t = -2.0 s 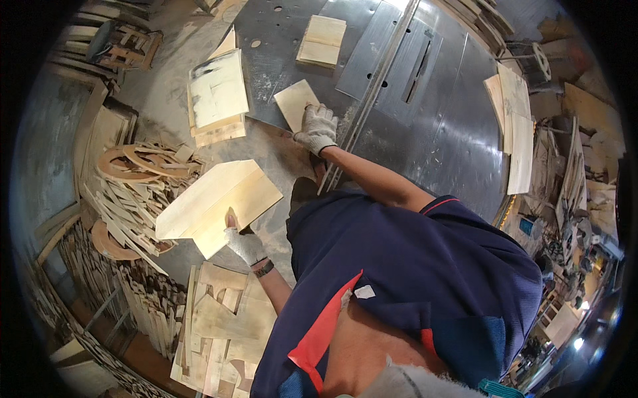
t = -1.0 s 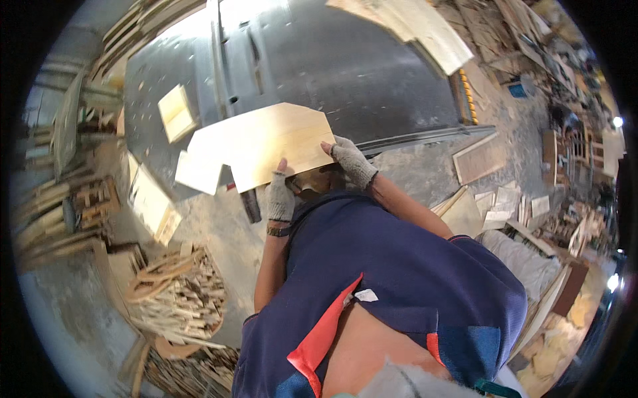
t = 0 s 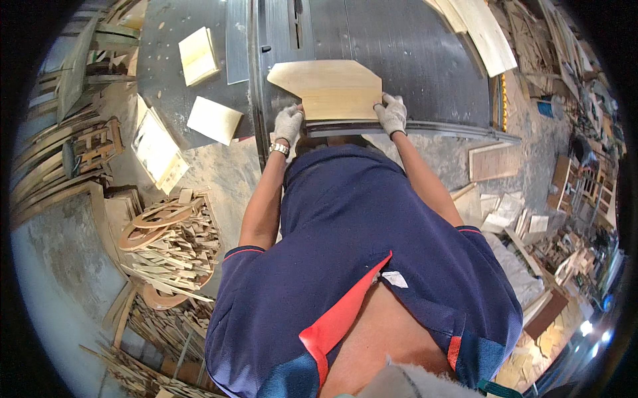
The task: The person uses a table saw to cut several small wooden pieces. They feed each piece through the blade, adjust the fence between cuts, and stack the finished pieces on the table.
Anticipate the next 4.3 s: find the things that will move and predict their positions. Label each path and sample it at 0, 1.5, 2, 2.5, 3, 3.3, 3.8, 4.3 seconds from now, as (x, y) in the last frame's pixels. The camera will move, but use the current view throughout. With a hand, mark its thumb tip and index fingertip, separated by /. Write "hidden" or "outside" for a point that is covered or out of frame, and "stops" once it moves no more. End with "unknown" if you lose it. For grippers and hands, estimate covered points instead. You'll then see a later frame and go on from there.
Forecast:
pale plywood board: (329, 89) (332, 95) (331, 93) (331, 93) (332, 92) (332, 92) (325, 90) (319, 80)
left hand: (300, 113)/(302, 107) (294, 123)/(302, 118) (294, 120)/(302, 115) (297, 119)/(304, 114) (299, 119)/(305, 110) (301, 119)/(302, 112) (354, 134)/(347, 105) (347, 128)/(344, 94)
right hand: (375, 103)/(383, 94) (380, 110)/(384, 101) (381, 104)/(383, 99) (382, 103)/(383, 99) (383, 102)/(385, 100) (383, 101)/(387, 98) (348, 86)/(353, 68) (344, 76)/(350, 59)

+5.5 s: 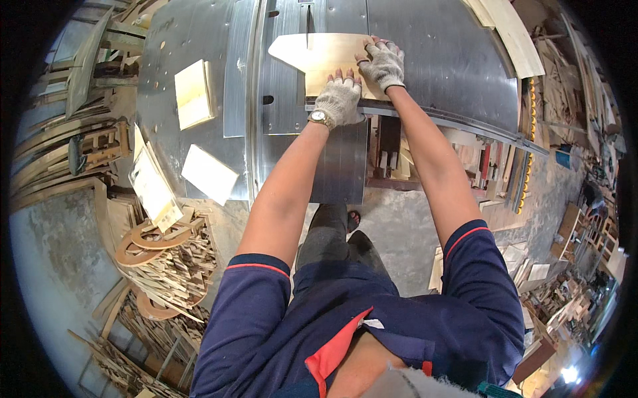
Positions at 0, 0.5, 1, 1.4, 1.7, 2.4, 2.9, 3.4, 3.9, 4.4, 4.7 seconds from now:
pale plywood board: (334, 60) (337, 38) (338, 25) (338, 13) (340, 26) (338, 131) (347, 140) (314, 135) (310, 130) (309, 99) (309, 86)
sliding metal saw table with crosscut rail: (429, 48) (428, 31) (428, 21) (427, 12) (427, 15) (417, 92) (419, 103) stops
left hand: (363, 116)/(356, 77) (364, 91)/(355, 54) unknown
right hand: (357, 57)/(366, 41) (357, 36)/(365, 21) (355, 22)/(363, 8) (356, 11)/outside (359, 24)/(367, 12) (360, 132)/(367, 111) (380, 170)/(390, 152) (359, 170)/(367, 145) (349, 167)/(354, 152) (350, 134)/(356, 121) (350, 120)/(358, 109)

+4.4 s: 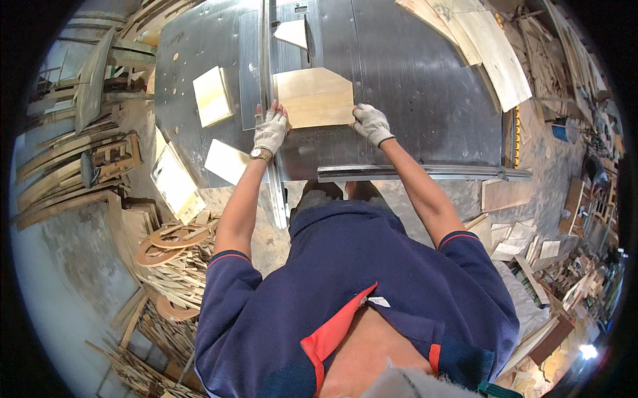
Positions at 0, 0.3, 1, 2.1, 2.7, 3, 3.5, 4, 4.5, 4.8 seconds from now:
pale plywood board: (313, 98) (312, 87) (310, 65) (290, 41) (290, 18) (292, 13) (294, 7) outside outside outside
small tapered plywood offcut: (292, 34) (292, 34) (292, 34) (292, 34) (292, 34) (292, 34) outside outside (352, 39) (364, 60)
plywood offcut with clipped corner: hidden hidden hidden (326, 35) (336, 38) (344, 43) (344, 43) (344, 43) (344, 43) (353, 60)
left hand: (283, 124)/(283, 112) (280, 112)/(281, 101) (277, 89)/(279, 77) (277, 61)/(277, 51) (275, 38)/(277, 31) (277, 29)/(278, 22) (281, 21)/(282, 15) (280, 4)/outside outside outside
right hand: (351, 125)/(355, 113) (350, 112)/(356, 102) (347, 87)/(351, 76) (343, 56)/(343, 45) (358, 64)/(356, 51) (367, 47)/(373, 42) outside outside (359, 56)/(368, 41) (366, 76)/(383, 65)

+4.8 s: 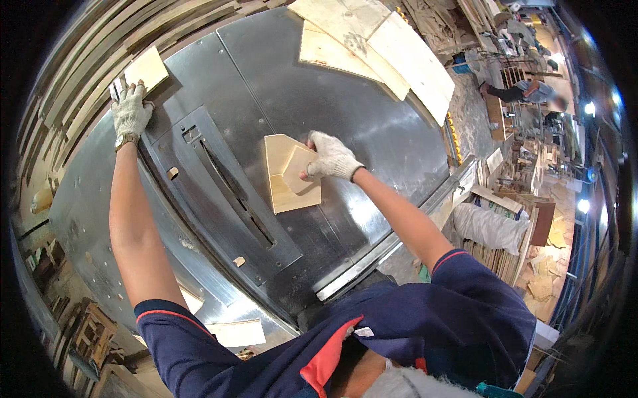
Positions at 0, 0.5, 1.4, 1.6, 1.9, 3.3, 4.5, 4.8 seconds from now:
pale plywood board: (147, 72) (122, 193) (163, 292) stops
small tapered plywood offcut: (300, 169) (354, 213) (441, 244) (419, 253) (412, 265) hidden hidden hidden
plywood offcut with clipped corner: (289, 177) (341, 181) (422, 212) (409, 237) (402, 250) hidden hidden hidden
left hand: (143, 104)/(139, 81) (140, 222)/(138, 216) (233, 298)/(222, 317) (226, 292)/(214, 304) (223, 299)/(215, 312) (211, 329)/(213, 325) (273, 305)/(267, 295) (242, 310)/(235, 308)
right hand: (305, 177)/(311, 149) (357, 181)/(351, 172) (424, 214)/(413, 209) (409, 237)/(402, 235) (394, 246)/(391, 247) (357, 277)/(357, 271) (367, 289)/(368, 287) (371, 293)/(371, 290)

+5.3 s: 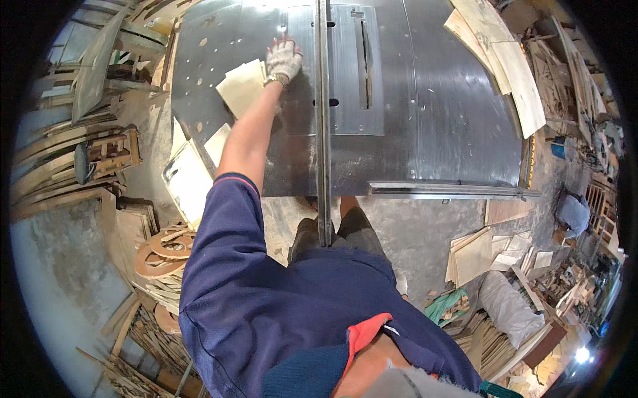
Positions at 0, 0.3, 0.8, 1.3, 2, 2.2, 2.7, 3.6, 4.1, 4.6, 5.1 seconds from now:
long metal rip fence: (323, 104) (323, 104) (323, 104) (323, 104) (323, 101) (323, 100) (324, 101) (292, 101) stops
left hand: (298, 49)/(289, 36) (304, 41)/(303, 28) (313, 120)/(316, 100) (316, 215)/(316, 205) (335, 133)/(311, 105) (334, 134)/(311, 106) (335, 137)/(313, 107) (306, 130)/(286, 103) (298, 127)/(289, 105) (298, 129)/(287, 105) (297, 133)/(287, 107)
right hand: (391, 272)/(391, 271) (398, 266)/(394, 267) (396, 253)/(391, 255) (383, 246)/(382, 249) (324, 186)/(314, 188) (319, 188)/(311, 191) (327, 204)/(328, 203) (293, 197)/(311, 166) (296, 197)/(312, 167) (296, 199)/(312, 168) (296, 202)/(311, 171)

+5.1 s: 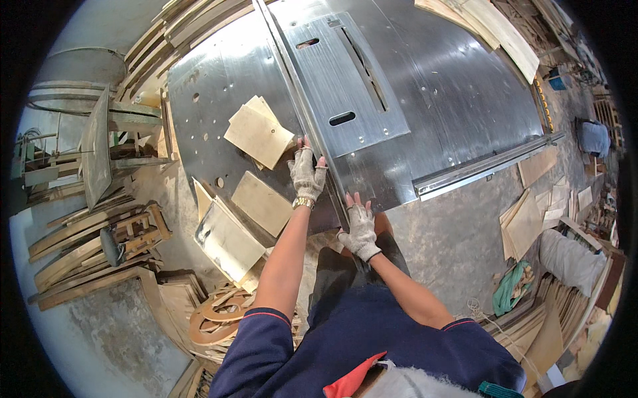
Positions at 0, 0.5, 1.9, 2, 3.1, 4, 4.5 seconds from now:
long metal rip fence: (311, 126) (310, 128) (321, 143) (321, 144) (318, 142) (311, 127) (311, 127)
left hand: (323, 159)/(303, 137) (323, 162)/(303, 139) (337, 161)/(301, 137) stops
right hand: (344, 230)/(349, 194) (343, 233)/(350, 197) (345, 243)/(351, 209) (345, 243)/(351, 209) unknown

